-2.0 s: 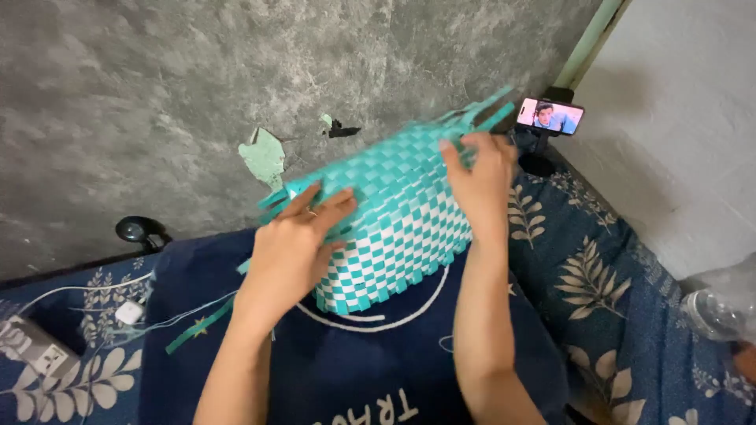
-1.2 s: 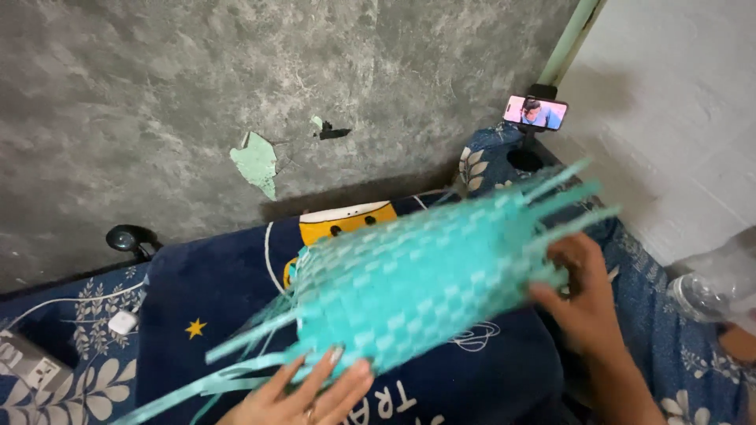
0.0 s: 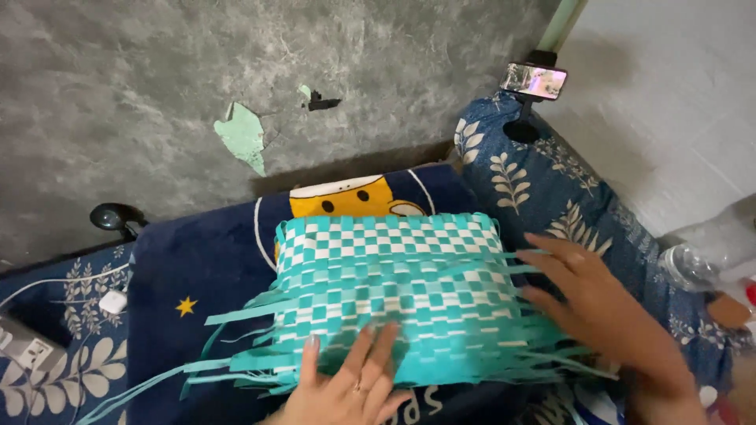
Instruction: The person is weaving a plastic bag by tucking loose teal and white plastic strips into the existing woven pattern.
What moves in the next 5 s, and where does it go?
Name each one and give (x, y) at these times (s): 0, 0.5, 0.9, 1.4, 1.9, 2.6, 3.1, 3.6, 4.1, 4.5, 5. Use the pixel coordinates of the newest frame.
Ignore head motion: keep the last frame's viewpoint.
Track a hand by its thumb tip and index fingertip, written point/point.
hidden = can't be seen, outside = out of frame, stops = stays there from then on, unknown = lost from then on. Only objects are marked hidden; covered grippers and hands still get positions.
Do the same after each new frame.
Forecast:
teal and white woven bag: (396, 301) (398, 298) (397, 300) (408, 312) (399, 304) (401, 234) (362, 192) (345, 181) stops
teal plastic strip: hidden (459, 266) (466, 266) (498, 295) (628, 305) (671, 188) (497, 145) (464, 159) (452, 175) (494, 171) (496, 187)
left hand: (416, 403)/(388, 359) (410, 343)/(418, 300) (393, 330)/(419, 302) (432, 377)/(429, 327) (410, 373)/(405, 300) (377, 292)/(381, 166) (371, 189)/(341, 126) (366, 217)/(343, 120) (362, 215)/(339, 120) stops
right hand: (527, 298)/(519, 259) (495, 261)/(512, 272) (501, 254)/(527, 268) (531, 295)/(559, 304) (697, 341)/(699, 319) (733, 206)/(725, 203) (488, 147)/(476, 136) (455, 163)/(455, 177) (448, 170)/(435, 176) (450, 158)/(449, 173) (441, 161)/(446, 179)

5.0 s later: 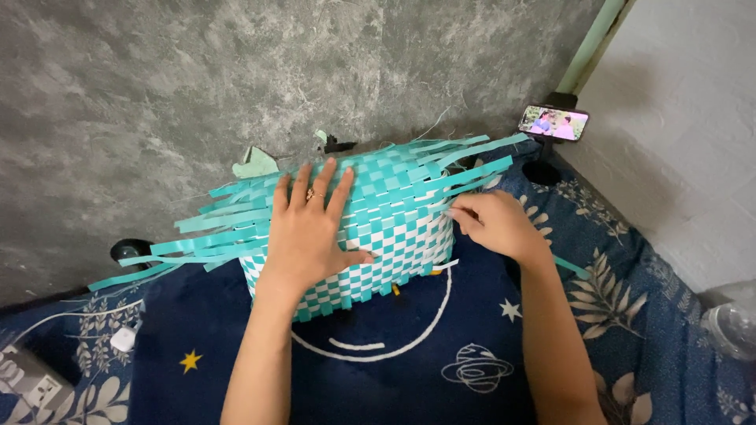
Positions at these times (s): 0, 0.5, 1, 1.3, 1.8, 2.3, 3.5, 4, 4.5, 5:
teal plastic strip: (514, 240) (534, 236) (518, 205) (483, 214) (527, 215) (539, 214) (480, 190) (484, 186) (493, 182) (496, 181)
left hand: (368, 262)/(350, 172) (366, 265)/(348, 175) (369, 268)/(350, 175) (370, 269)/(351, 175) (374, 271)/(354, 177) (373, 270)/(355, 178) (373, 273)/(360, 179) stops
right hand: (455, 210)/(460, 228) (444, 214)/(448, 230) (450, 211)/(451, 228) (459, 214)/(462, 231) (449, 217)/(452, 232) (457, 220)/(461, 224) (453, 238)/(454, 243) (434, 235)/(445, 244) (423, 227)/(447, 244) (435, 238)/(445, 247)

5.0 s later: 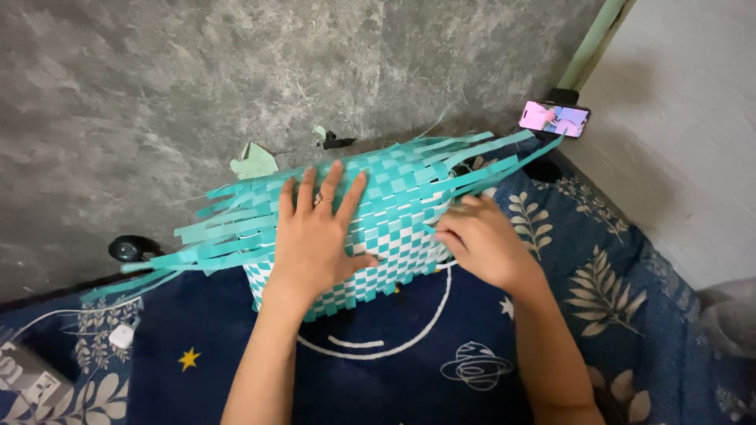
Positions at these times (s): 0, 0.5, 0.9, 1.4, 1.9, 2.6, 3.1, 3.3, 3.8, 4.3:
teal plastic strip: (499, 177) (503, 177) (498, 177) (498, 179) (504, 192) (416, 238) (438, 246) (457, 248) (441, 237) (415, 232)
left hand: (374, 266)/(363, 176) (380, 268)/(371, 181) (374, 266)/(365, 177) (373, 266)/(363, 178) (370, 267)/(363, 180) (367, 275)/(384, 184) (382, 266)/(399, 187) (377, 230)/(398, 192) (371, 229)/(396, 198) (369, 236)/(393, 194)
right hand: (436, 234)/(447, 243) (437, 225)/(449, 236) (435, 235)/(453, 246) (435, 238)/(451, 246) (421, 232)/(437, 236) (379, 289)/(388, 293) (433, 264)/(440, 273) (437, 245)/(457, 257) (443, 235)/(447, 245) (414, 233)/(422, 241)

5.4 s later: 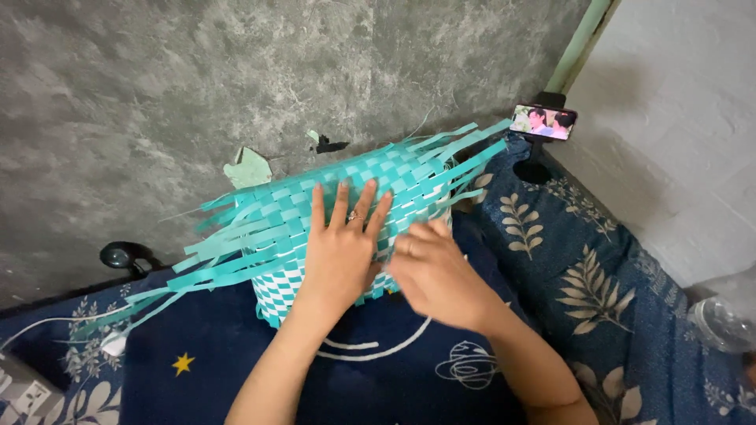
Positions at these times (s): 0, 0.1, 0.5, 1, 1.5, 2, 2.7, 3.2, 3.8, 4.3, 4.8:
teal plastic strip: (390, 257) (374, 284) (345, 317) (404, 260) (412, 242) (399, 243) (392, 245) (406, 242) (386, 263) (363, 286) (342, 298)
left hand: (379, 266)/(389, 194) (374, 252)/(388, 194) (381, 234)/(388, 190) (366, 236)/(379, 186) (363, 230)/(382, 194) (371, 250)/(381, 191) (377, 267)/(386, 194) (377, 267)/(385, 191) (380, 300)/(396, 200) (356, 272)/(355, 196) (349, 275)/(350, 194)
right hand: (384, 267)/(405, 283) (364, 309)/(391, 318) (364, 346)/(360, 303) (405, 274)/(402, 283) (415, 242)/(434, 260) (403, 238)/(425, 262) (396, 237)/(414, 257) (409, 241)/(425, 251) (375, 252)/(391, 250) (349, 335)/(360, 347) (342, 321)/(333, 314)

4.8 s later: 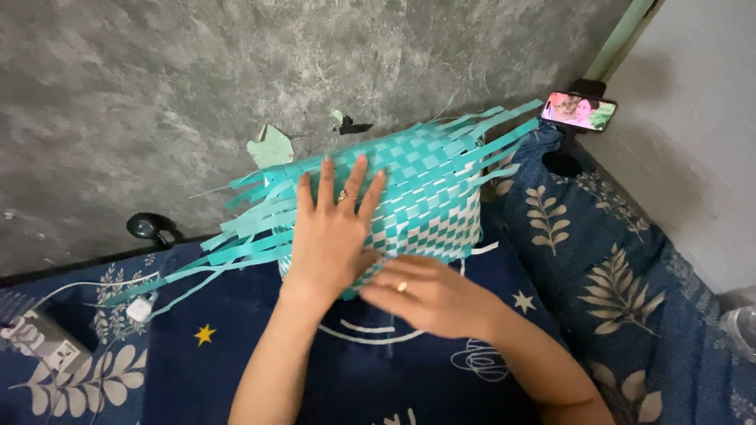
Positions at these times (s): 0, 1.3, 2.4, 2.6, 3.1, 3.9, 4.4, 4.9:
teal plastic strip: (369, 279) (433, 227) (389, 241) (390, 234) (378, 288) (409, 225) (425, 226) (429, 222)
left hand: (373, 257)/(380, 174) (363, 208)/(382, 168) (375, 254)/(385, 177) (370, 247)/(391, 184) (363, 235)/(391, 186) (369, 266)/(370, 173) (367, 227)/(375, 173) (379, 202)/(392, 176)
right hand: (368, 302)/(359, 294) (424, 223)/(438, 236) (375, 245)/(404, 236) (385, 238)/(405, 246) (351, 380)/(376, 369) (400, 252)/(394, 255) (426, 228)/(439, 245) (426, 220)/(438, 237)

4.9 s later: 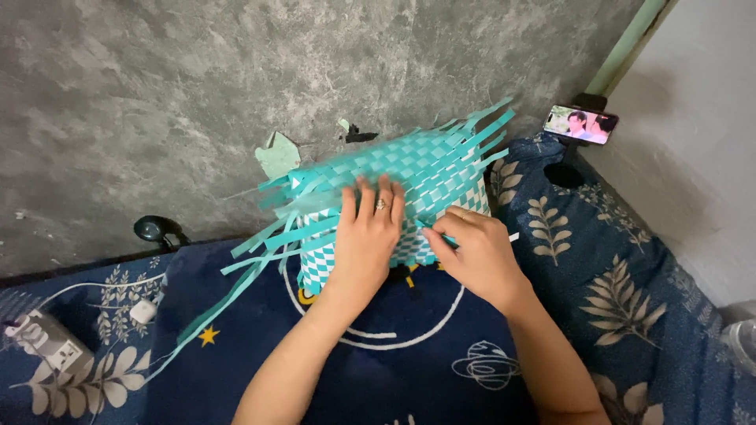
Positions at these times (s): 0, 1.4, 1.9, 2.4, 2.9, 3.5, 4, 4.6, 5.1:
teal and white woven bag: (390, 207) (384, 213) (383, 214) (385, 213) (389, 216) (390, 223) (387, 218) (385, 219) (391, 216)
teal plastic strip: (430, 228) (393, 229) (401, 226) (389, 237) hidden hidden (377, 259) (371, 261) (402, 229)
left hand: (382, 208)/(395, 182) (380, 238)/(381, 184) (384, 242)/(380, 186) (376, 254)/(389, 200) (377, 288)/(391, 219) (380, 253)/(375, 191) (348, 249)/(364, 182) (349, 242)/(370, 203) (374, 239)/(380, 202)
right hand: (428, 226)/(439, 243) (390, 223)/(393, 235) (405, 230)/(415, 241) (389, 238)/(399, 248) (369, 249)/(396, 250) (419, 234)/(422, 248) (358, 329)/(364, 329) (382, 266)/(379, 248) (415, 234)/(416, 249)

